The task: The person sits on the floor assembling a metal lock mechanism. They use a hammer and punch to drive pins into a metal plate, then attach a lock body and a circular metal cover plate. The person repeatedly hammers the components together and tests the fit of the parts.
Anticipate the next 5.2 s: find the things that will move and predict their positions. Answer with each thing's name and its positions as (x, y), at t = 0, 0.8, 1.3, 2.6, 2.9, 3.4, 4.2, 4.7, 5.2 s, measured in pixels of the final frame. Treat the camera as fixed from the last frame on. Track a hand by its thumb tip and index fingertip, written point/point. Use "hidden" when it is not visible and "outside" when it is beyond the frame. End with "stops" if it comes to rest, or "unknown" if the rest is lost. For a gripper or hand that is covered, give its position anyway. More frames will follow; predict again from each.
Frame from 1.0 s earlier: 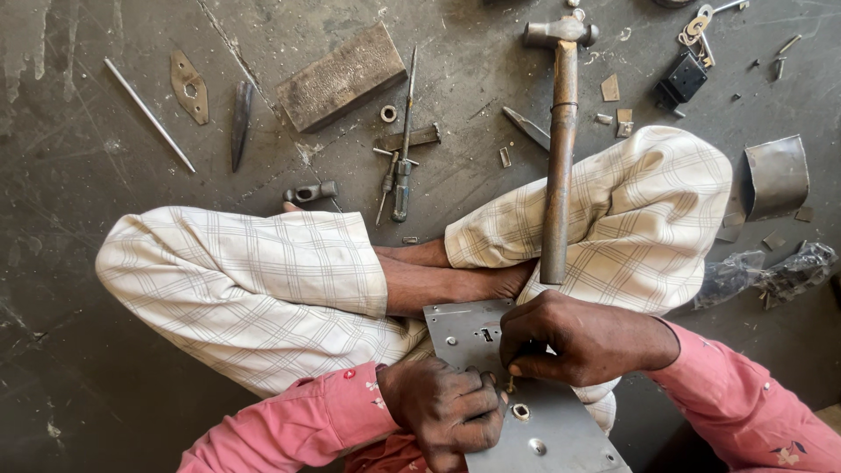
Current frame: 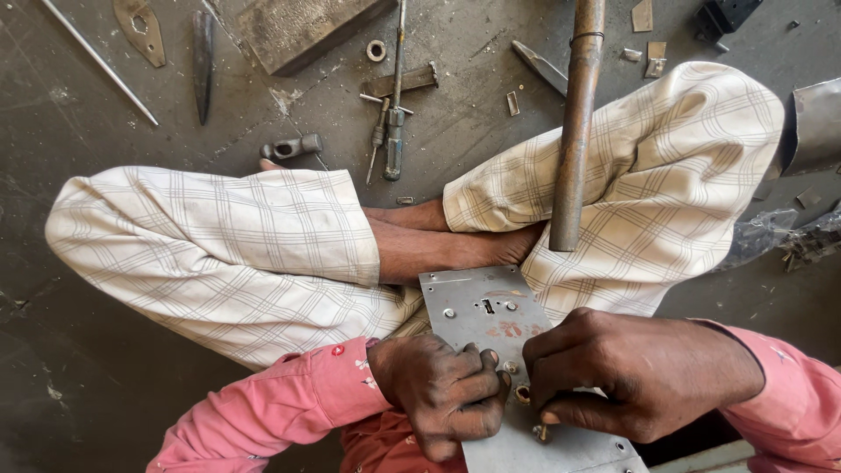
gray metal lock plate with mechanism: (523, 384) (521, 326) (464, 167) (460, 172) (461, 172) (464, 171) (465, 174) (463, 185) (535, 278)
small thin applicator stick: (543, 431) (640, 236) (517, 179) hidden hidden hidden hidden hidden hidden
left hand: (463, 440)/(458, 399) (474, 353)/(482, 314) (468, 151)/(461, 138) (466, 155)/(459, 136) (468, 154)/(460, 137) (472, 156)/(465, 139) (472, 157)/(463, 142) (476, 176)/(467, 161) (494, 301)/(493, 296)
right hand: (553, 423)/(551, 420) (671, 237)/(653, 242) (467, 234)/(506, 190) (487, 194)/(472, 84) (490, 191)/(468, 88) (507, 182)/(461, 90) (511, 175)/(453, 97) (618, 38)/outside outside

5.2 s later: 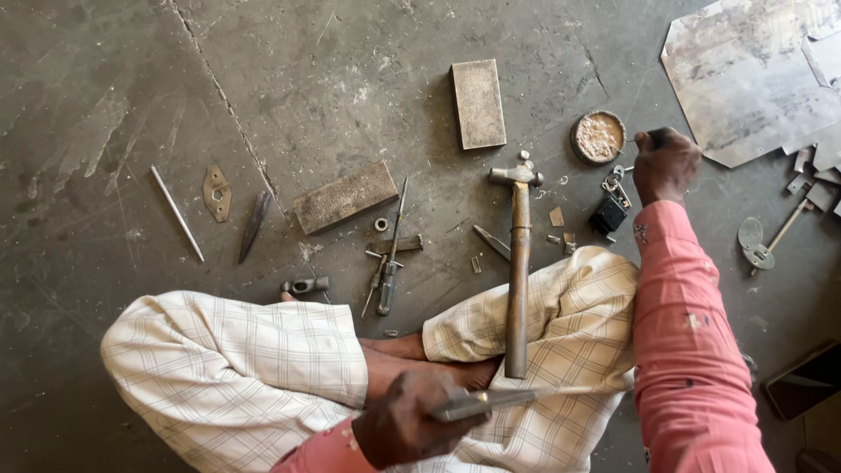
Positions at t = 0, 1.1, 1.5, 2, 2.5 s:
gray metal lock plate with mechanism: (506, 397) (491, 472) outside outside outside
small thin applicator stick: hidden (500, 449) (491, 465) (501, 471) outside
left hand: (474, 418)/(473, 413) outside outside outside outside
right hand: (640, 133)/(647, 137) (504, 434)/(504, 436) (495, 456)/(496, 452) (483, 468)/(508, 453) (522, 466)/(521, 469)

